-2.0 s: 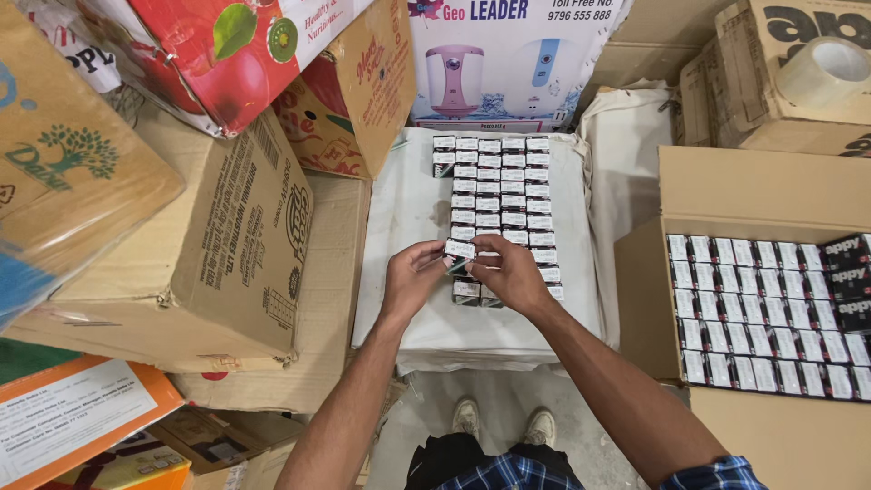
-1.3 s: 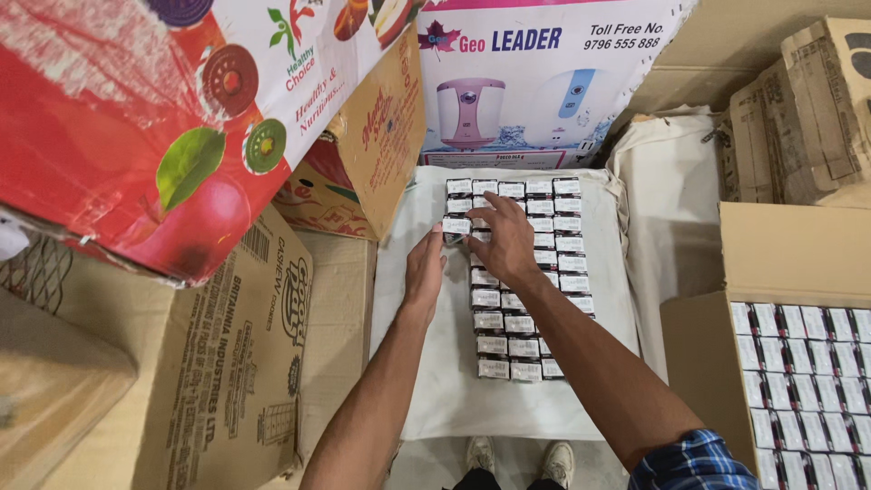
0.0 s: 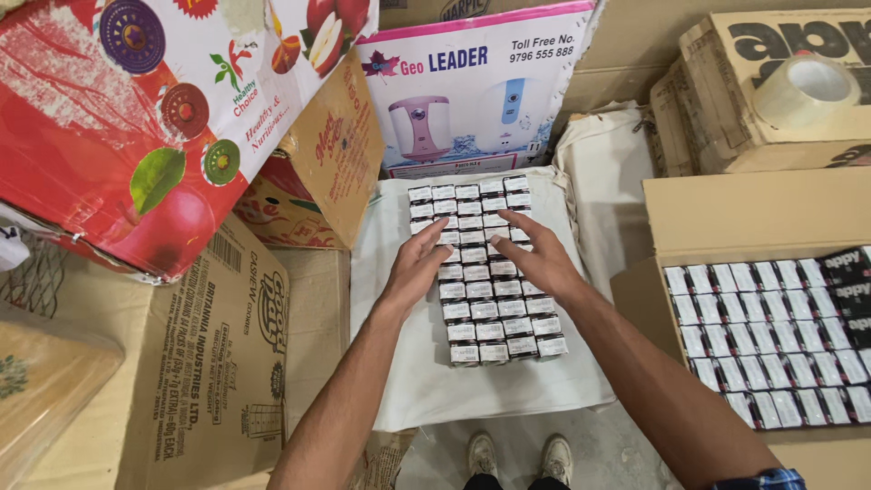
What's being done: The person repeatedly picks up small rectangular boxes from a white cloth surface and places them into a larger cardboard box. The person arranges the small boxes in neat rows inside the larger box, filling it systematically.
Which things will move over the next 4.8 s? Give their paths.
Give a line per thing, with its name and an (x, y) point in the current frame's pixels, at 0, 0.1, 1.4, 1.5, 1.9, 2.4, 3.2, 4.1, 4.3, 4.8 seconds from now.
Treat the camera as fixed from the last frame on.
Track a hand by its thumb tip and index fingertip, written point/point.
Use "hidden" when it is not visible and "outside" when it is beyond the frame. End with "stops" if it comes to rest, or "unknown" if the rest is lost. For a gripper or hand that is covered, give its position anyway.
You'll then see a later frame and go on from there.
small black and white drink carton: hidden hidden outside outside outside outside (622, 276) (419, 242) (414, 241) (420, 246)
left hand: (450, 250)/(448, 215) (468, 254)/(466, 216) outside outside outside outside (621, 284)/(609, 263) (385, 246)/(401, 238) (381, 242)/(397, 237) (389, 246)/(406, 245)
right hand: (496, 240)/(499, 209) (520, 242)/(526, 209) outside outside outside outside (645, 294)/(641, 256) (432, 251)/(425, 225) (426, 246)/(419, 223) (433, 253)/(429, 244)

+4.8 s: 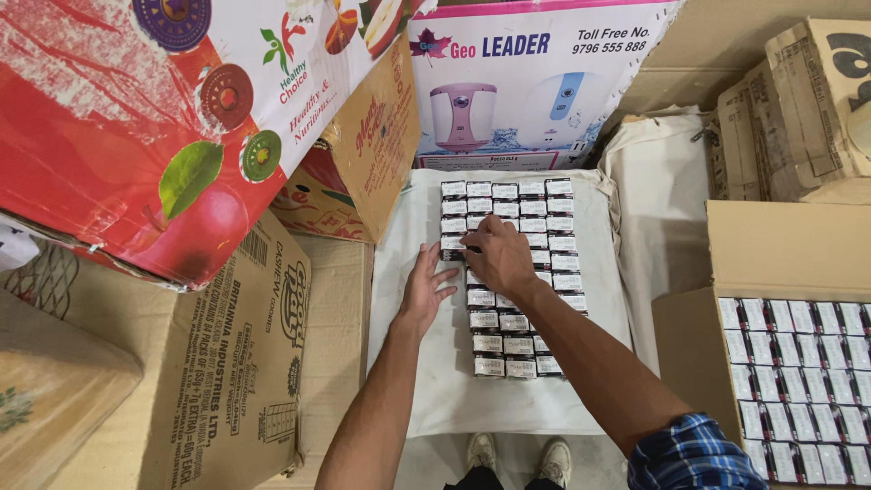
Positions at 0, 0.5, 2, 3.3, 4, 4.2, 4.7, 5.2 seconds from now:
small black and white drink carton: outside outside outside outside (750, 308) (668, 295) (497, 265) (449, 256)
left hand: (423, 243)/(437, 242) (439, 262)/(427, 242) outside outside (791, 324)/(758, 279) (697, 310)/(668, 268) (503, 287)/(481, 253) (429, 256)/(435, 256)
right hand: (468, 254)/(464, 244) (490, 261)/(479, 234) outside outside (794, 349)/(804, 302) (704, 333)/(711, 283) (518, 298)/(515, 259) (464, 271)/(461, 243)

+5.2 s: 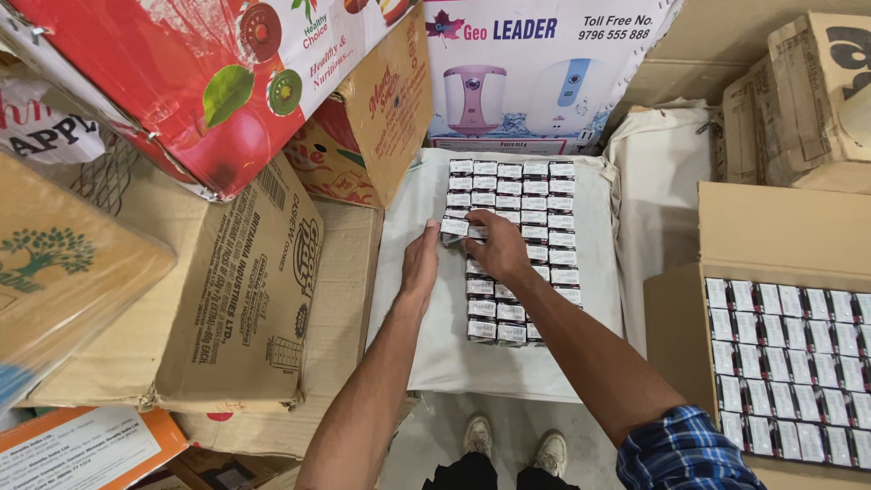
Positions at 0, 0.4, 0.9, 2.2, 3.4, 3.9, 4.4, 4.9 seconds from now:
small black and white drink carton: outside outside outside outside outside outside (810, 348) (604, 294)
left hand: (434, 220)/(441, 225) (432, 222)/(439, 228) (451, 245)/(427, 224) (848, 347)/(868, 276) outside outside (840, 362)/(808, 326) (595, 308)/(596, 291)
right hand: (467, 242)/(467, 216) (469, 242)/(467, 219) (489, 251)/(481, 222) outside outside outside (848, 377)/(849, 336) (632, 324)/(629, 288)

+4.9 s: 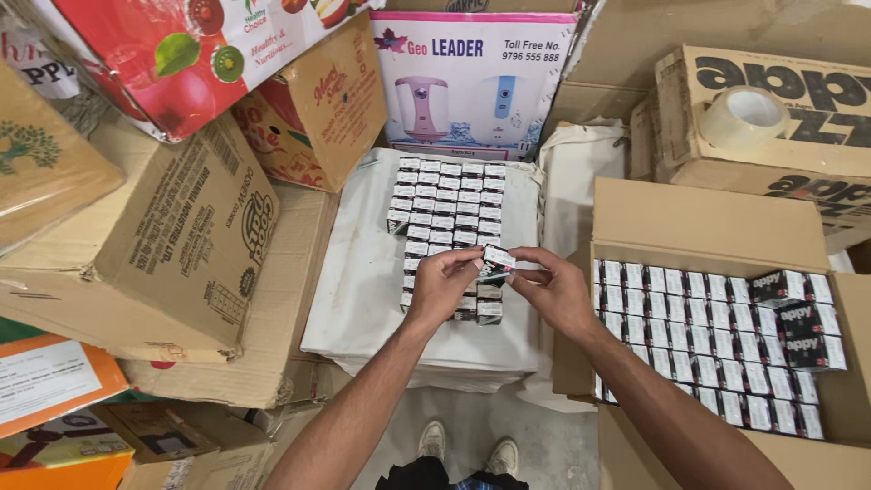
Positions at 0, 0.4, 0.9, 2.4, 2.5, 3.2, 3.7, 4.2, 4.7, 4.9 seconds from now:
small black and white drink carton: (497, 261) (412, 235) (383, 225) (395, 234) stops
small black and white drink carton: (781, 286) (781, 286) (781, 286) (781, 286) (781, 286) (781, 286) (781, 286) (770, 287) (751, 289) (752, 289)
left hand: (483, 268)/(484, 254) (360, 221)/(399, 227) (332, 211)/(366, 220) (385, 234)/(385, 204) (391, 233)/(392, 200) (603, 265)/(611, 225) (737, 308)/(741, 273) (799, 309)/(786, 277) (784, 302)/(760, 276) (780, 299)/(754, 273)
right hand: (510, 281)/(509, 251) (426, 255)/(425, 226) (395, 235)/(391, 210) (436, 239)/(441, 197) (446, 238)/(454, 194) (686, 291)/(703, 250) (816, 331)/(844, 302) (805, 323)/(828, 291) (795, 319)/(808, 288) (789, 321)/(798, 291)

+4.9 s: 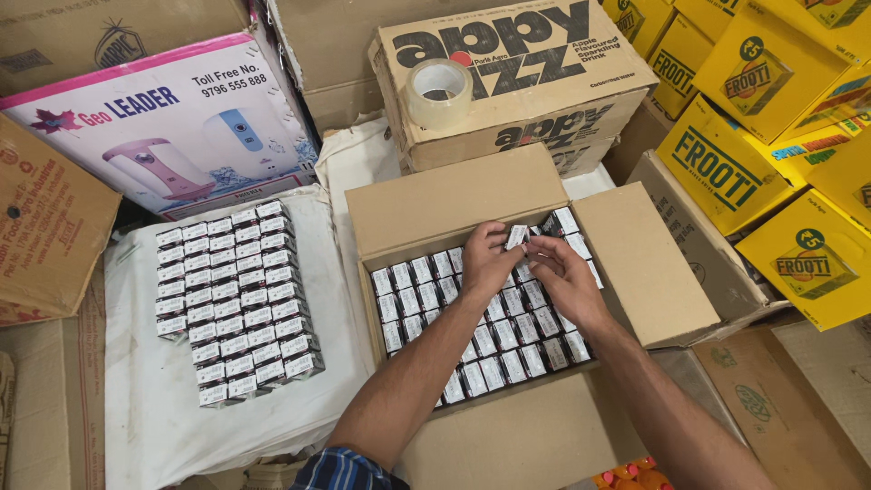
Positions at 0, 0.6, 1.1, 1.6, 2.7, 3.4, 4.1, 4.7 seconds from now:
small black and white drink carton: (517, 238) (446, 267) (290, 309) (176, 336) (166, 348) stops
left hand: (525, 247)/(506, 228) (431, 268)/(416, 231) (234, 315)/(233, 294) (106, 361)/(117, 350) (89, 366)/(124, 358) (101, 368)/(106, 330) (285, 325)/(295, 268) (494, 310)/(508, 262)
right hand: (530, 268)/(532, 237) (452, 276)/(448, 248) (273, 325)/(274, 294) (155, 362)/(157, 328) (155, 369)/(151, 351) (181, 346)/(202, 294) (381, 321)/(395, 271) (571, 325)/(584, 281)

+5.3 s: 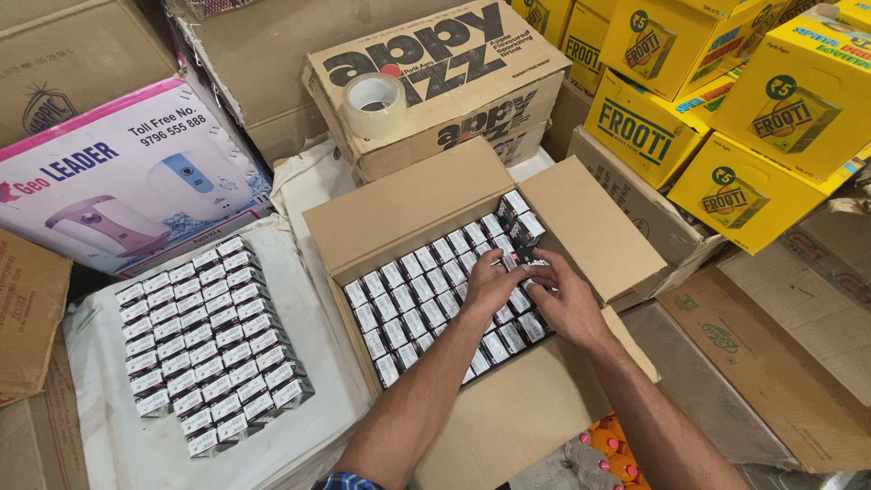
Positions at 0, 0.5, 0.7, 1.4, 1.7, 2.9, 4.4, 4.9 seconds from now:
small black and white drink carton: (521, 259) (520, 272) (502, 282) (289, 364) (207, 409) (125, 433) hidden (88, 470)
left hand: (529, 268)/(500, 252) (509, 291)/(487, 252) (493, 292)/(473, 264) (266, 372)/(260, 357) (197, 416)/(182, 394) (117, 454)/(123, 433) (91, 451)/(81, 391) (282, 368)/(276, 308)
right hand: (532, 290)/(536, 251) (534, 288)/(533, 253) (511, 293)/(511, 266) (299, 380)/(293, 340) (210, 426)/(209, 385) (158, 432)/(143, 414) (234, 400)/(232, 341) (369, 343)/(371, 288)

